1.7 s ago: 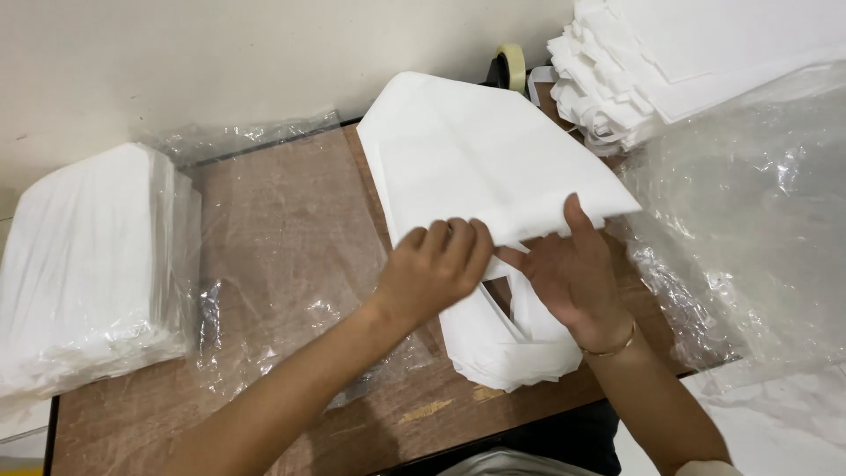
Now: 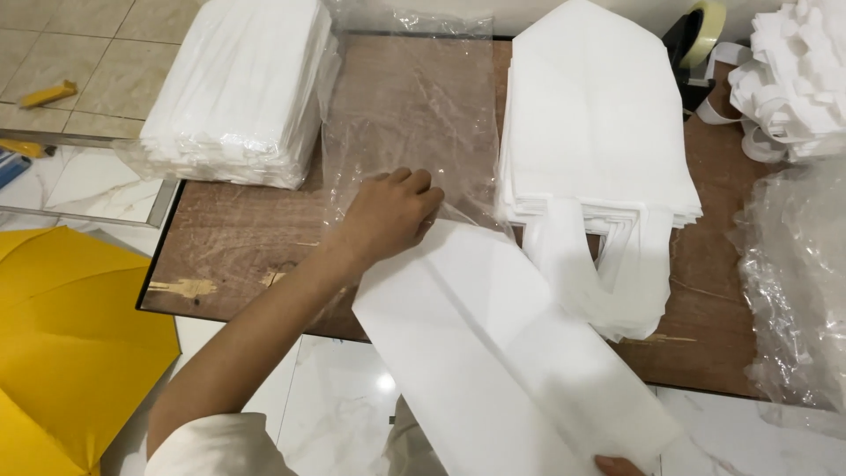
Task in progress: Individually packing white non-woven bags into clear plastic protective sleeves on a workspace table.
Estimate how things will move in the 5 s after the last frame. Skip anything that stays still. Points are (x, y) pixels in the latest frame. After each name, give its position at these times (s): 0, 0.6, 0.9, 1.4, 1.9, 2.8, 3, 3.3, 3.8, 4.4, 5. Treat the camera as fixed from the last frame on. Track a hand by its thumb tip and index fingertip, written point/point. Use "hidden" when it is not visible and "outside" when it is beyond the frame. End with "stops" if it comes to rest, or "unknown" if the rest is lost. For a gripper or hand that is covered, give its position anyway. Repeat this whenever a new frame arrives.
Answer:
white non-woven bag: hidden (417, 194) (402, 142) (397, 148) (412, 147) stops
clear plastic sleeve: (412, 132) (402, 154) (402, 165) (403, 172) (415, 167) stops
stack of white handled bags: (598, 165) (598, 165) (598, 165) (598, 165) (598, 165) (648, 109) (647, 112) (643, 115) (639, 127) (627, 146) (645, 151)
black tape dispenser: (694, 46) (694, 46) (694, 46) (694, 46) (694, 46) (699, 46) (698, 42) (714, 46) (730, 51) stops
white non-woven bag: (598, 116) (598, 116) (598, 116) (598, 116) (598, 116) (602, 106) (602, 107) (603, 109) (609, 113) (612, 114) (644, 112)
left hand: (428, 207)/(423, 205) (439, 264)/(440, 262) (460, 259)/(458, 259) (445, 284)/(452, 265) (445, 222)/(451, 183) (601, 74)/(543, 79) (607, 84)/(546, 76) (607, 89)/(547, 78) (608, 85)/(547, 80) (602, 83)/(555, 103) (619, 84)/(574, 81)

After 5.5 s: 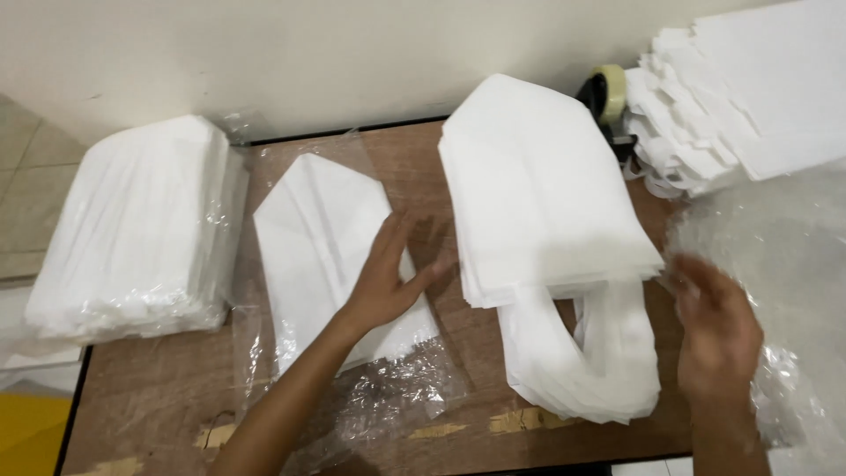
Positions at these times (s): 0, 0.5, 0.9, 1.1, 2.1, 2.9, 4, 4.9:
white non-woven bag: (330, 258) (331, 265) (383, 259) (373, 255) (358, 257) (373, 263) (371, 262) (354, 265)
clear plastic sleeve: (341, 291) (334, 293) (379, 284) (368, 280) (365, 289) (377, 292) (381, 291) (368, 289)
left hand: (433, 263)/(418, 214) (260, 337)/(236, 310) (310, 314)/(295, 290) (263, 334)/(246, 308) (300, 369)/(297, 350) (308, 373)/(303, 352) (293, 278)/(278, 262) (271, 276)/(265, 263)
right hand: (671, 296)/(668, 268) (429, 341)/(423, 324) (469, 348)/(463, 327) (470, 345)/(465, 319) (458, 378)/(461, 324) (439, 399)/(423, 332) (385, 208)/(411, 189) (415, 181)/(412, 169)

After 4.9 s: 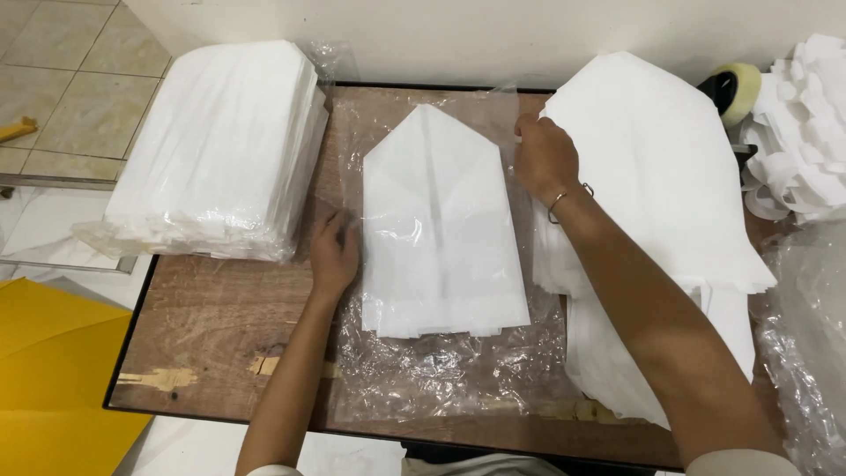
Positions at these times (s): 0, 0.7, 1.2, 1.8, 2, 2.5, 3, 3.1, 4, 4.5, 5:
clear plastic sleeve: (439, 254) (441, 261) (442, 261) (448, 279) (447, 274) (453, 263) (482, 258) stops
white non-woven bag: (650, 175) (650, 175) (650, 175) (650, 175) (650, 175) (650, 175) (658, 182) (653, 184) (678, 193) (716, 175) (691, 194)
left hand: (353, 223)/(346, 208) (419, 326)/(399, 261) (468, 412)/(461, 374) (468, 398)/(467, 402) (471, 402)/(473, 405) (472, 432)/(479, 404) (597, 263)/(571, 226) (604, 260)/(576, 225) (616, 274)/(600, 228) (633, 206)/(644, 197) (665, 166)/(677, 157)
right hand: (521, 152)/(519, 139) outside/(475, 440) (473, 465)/(470, 435) (419, 356)/(418, 303) (419, 337)/(416, 292) (453, 434)/(451, 361) (750, 264)/(778, 249) (732, 268)/(759, 251) (786, 245)/(787, 235) outside (754, 300)/(825, 244)

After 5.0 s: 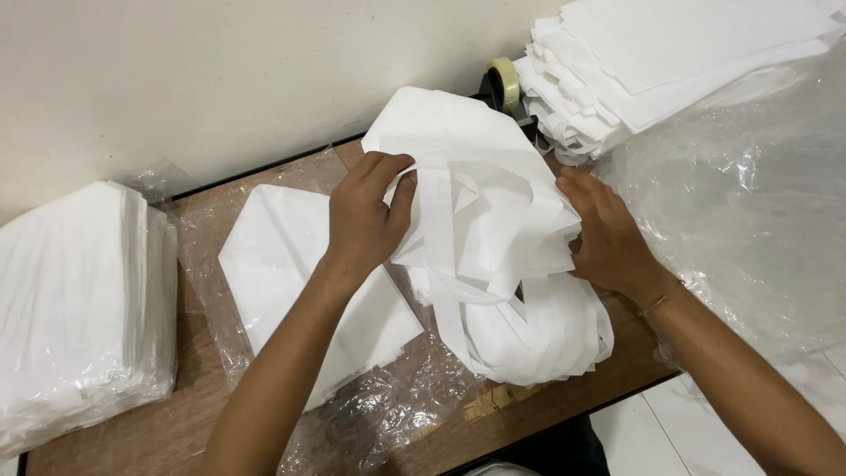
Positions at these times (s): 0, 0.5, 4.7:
clear plastic sleeve: (328, 311) (328, 311) (291, 279)
white non-woven bag: (469, 178) (475, 169) (331, 435)
left hand: (406, 174)/(412, 164) (419, 226)/(434, 192) (376, 315)/(342, 359)
right hand: (550, 242)/(558, 181) (566, 166)/(569, 155) outside/(349, 441)

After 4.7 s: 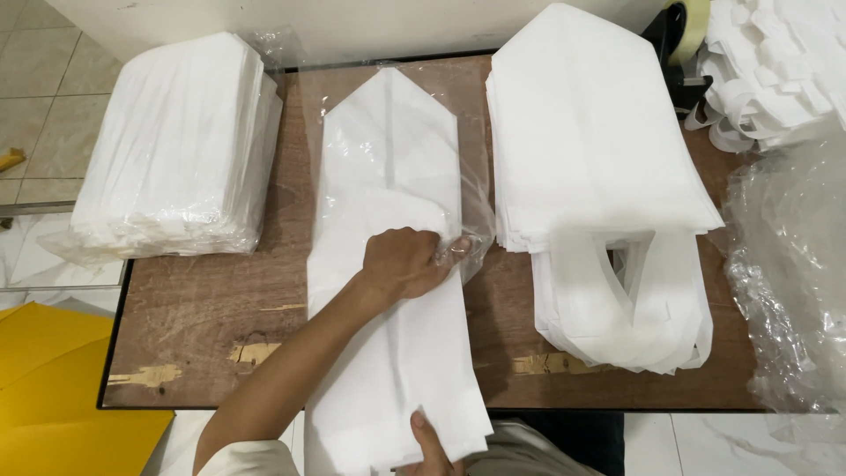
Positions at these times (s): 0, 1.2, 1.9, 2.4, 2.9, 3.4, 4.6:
clear plastic sleeve: (397, 178) (412, 189) (398, 194) (397, 204) (402, 216) (406, 213) (407, 220)
white non-woven bag: (394, 337) (417, 220) (398, 187) (393, 190) (389, 199) (389, 199) (397, 198)
left hand: (471, 241)/(420, 273) (427, 309)/(431, 300) (388, 332)/(402, 325) (378, 327)/(390, 318) (355, 337)/(353, 329) (337, 335)/(340, 326) (332, 352)/(336, 349)
right hand: (366, 396)/(403, 349) (449, 293)/(450, 282) (431, 242)/(392, 245) (417, 294)/(449, 276) (477, 319)/(492, 283) (418, 344)/(426, 332) (508, 280)/(476, 253)

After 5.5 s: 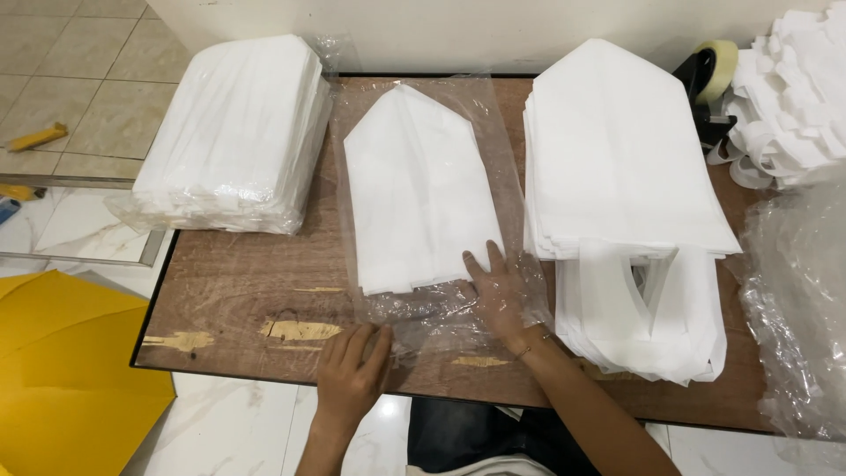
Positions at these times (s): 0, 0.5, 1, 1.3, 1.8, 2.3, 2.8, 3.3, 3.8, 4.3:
clear plastic sleeve: (430, 214) (435, 216) (436, 221) (436, 217) (447, 222) stops
white non-woven bag: (420, 193) (429, 195) (429, 196) (431, 192) (444, 191) stops
white non-woven bag: (625, 152) (625, 152) (625, 152) (625, 152) (625, 152) (632, 158) (639, 159) (660, 159) (676, 168) (650, 249)
left hand: (388, 345)/(388, 332) (391, 341)/(397, 330) (400, 347)/(402, 339) (394, 345)/(394, 336) (441, 351)/(442, 322) (579, 219)/(548, 191) (577, 207)/(556, 194) (630, 229)/(598, 155) (626, 200)/(636, 198) (586, 368)/(620, 332)
right hand: (525, 269)/(505, 247) (512, 273)/(500, 253) (459, 291)/(471, 250) (455, 322)/(456, 272) (680, 389)/(637, 351) (709, 228)/(744, 213) (738, 209)/(757, 195) (841, 156)/outside (823, 263)/(782, 242) (755, 294)/(745, 269)

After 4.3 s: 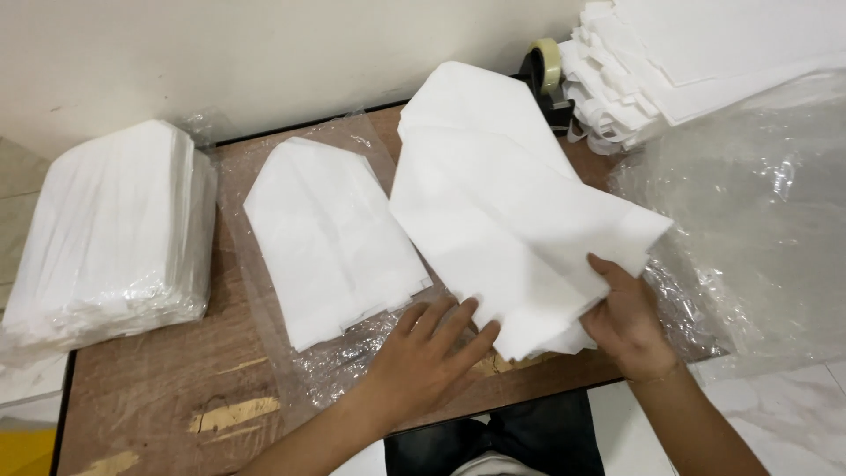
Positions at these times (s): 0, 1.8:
clear plastic sleeve: (337, 262) (324, 248)
white non-woven bag: (516, 238) (447, 420)
left hand: (478, 367)/(491, 326) (352, 351)/(353, 351)
right hand: (595, 257)/(589, 235) (499, 463)/(511, 427)

